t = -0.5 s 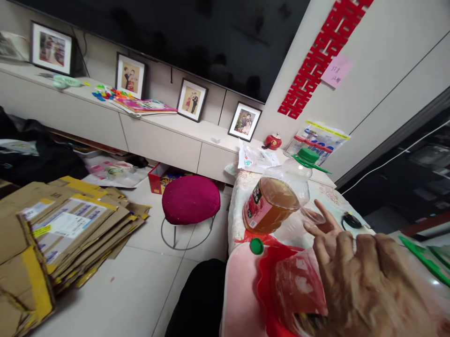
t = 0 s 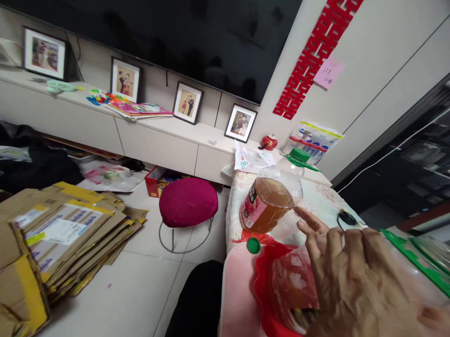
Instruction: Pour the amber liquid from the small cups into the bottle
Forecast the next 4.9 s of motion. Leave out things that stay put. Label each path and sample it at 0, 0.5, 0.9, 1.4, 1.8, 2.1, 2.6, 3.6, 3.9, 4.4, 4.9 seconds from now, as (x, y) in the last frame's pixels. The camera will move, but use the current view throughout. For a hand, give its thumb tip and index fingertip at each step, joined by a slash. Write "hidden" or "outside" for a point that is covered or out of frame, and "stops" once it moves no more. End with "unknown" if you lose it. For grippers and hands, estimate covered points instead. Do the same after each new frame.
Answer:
open clear plastic bottle with green handle: hidden (360, 288) (367, 301) (368, 301) (375, 305) (380, 309) (371, 303) (370, 306) (377, 308) stops

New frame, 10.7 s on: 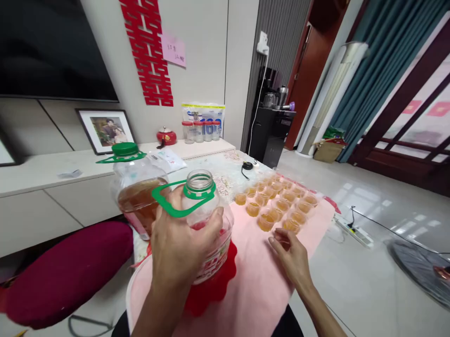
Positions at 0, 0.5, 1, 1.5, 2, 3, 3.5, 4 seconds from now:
small clear plastic cup: (265, 221) (268, 220) (268, 225) (255, 192) (230, 161) (226, 160) stops
right hand: (271, 237)/(275, 232) (263, 224)/(268, 213) (262, 226)/(265, 218) (246, 198)/(252, 177) (223, 170)/(225, 145) (222, 161)/(212, 143) (227, 159)/(208, 141) (228, 156)/(206, 136)

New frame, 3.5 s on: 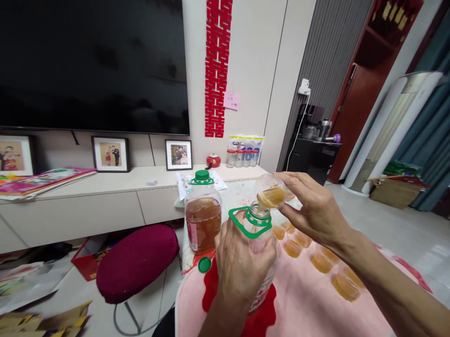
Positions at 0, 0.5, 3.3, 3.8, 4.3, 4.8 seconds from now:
small clear plastic cup: (271, 192) (271, 192) (244, 220) (243, 225) hidden hidden
right hand: (285, 196)/(271, 180) (286, 194)/(271, 177) (246, 237)/(238, 240) unknown

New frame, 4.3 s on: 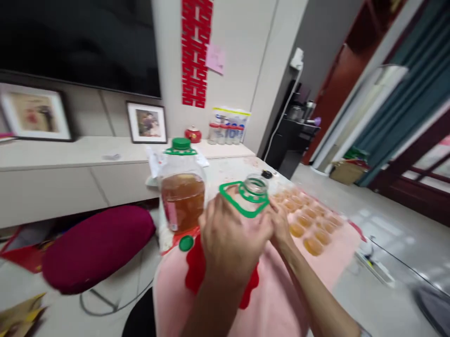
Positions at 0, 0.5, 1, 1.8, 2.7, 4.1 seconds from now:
small clear plastic cup: (313, 245) (313, 245) (319, 244) (323, 225) (279, 163) (273, 162)
left hand: (258, 212)/(242, 191) (255, 209)/(232, 191) (249, 208)/(224, 190) (256, 212)/(239, 192) (254, 215)/(244, 191) (255, 215)/(244, 191)
right hand: (265, 206)/(258, 195) (330, 258)/(333, 254) (316, 246)/(320, 239) (316, 230)/(319, 213) (283, 169)/(281, 148) (289, 159)/(276, 145)

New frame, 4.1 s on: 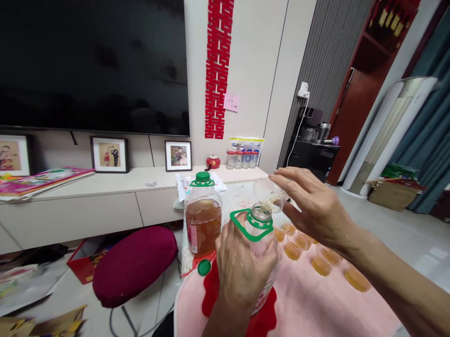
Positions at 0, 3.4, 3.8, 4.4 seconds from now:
open clear plastic bottle with green handle: (255, 262) (242, 266) stops
small clear plastic cup: (270, 194) (245, 235) (239, 228) (240, 229)
left hand: (263, 240)/(253, 217) (247, 240)/(225, 226) (245, 242)/(222, 225) (244, 242)/(222, 227)
right hand: (283, 191)/(271, 181) (247, 238)/(250, 230) (240, 230)/(244, 228) (241, 234)/(246, 225)

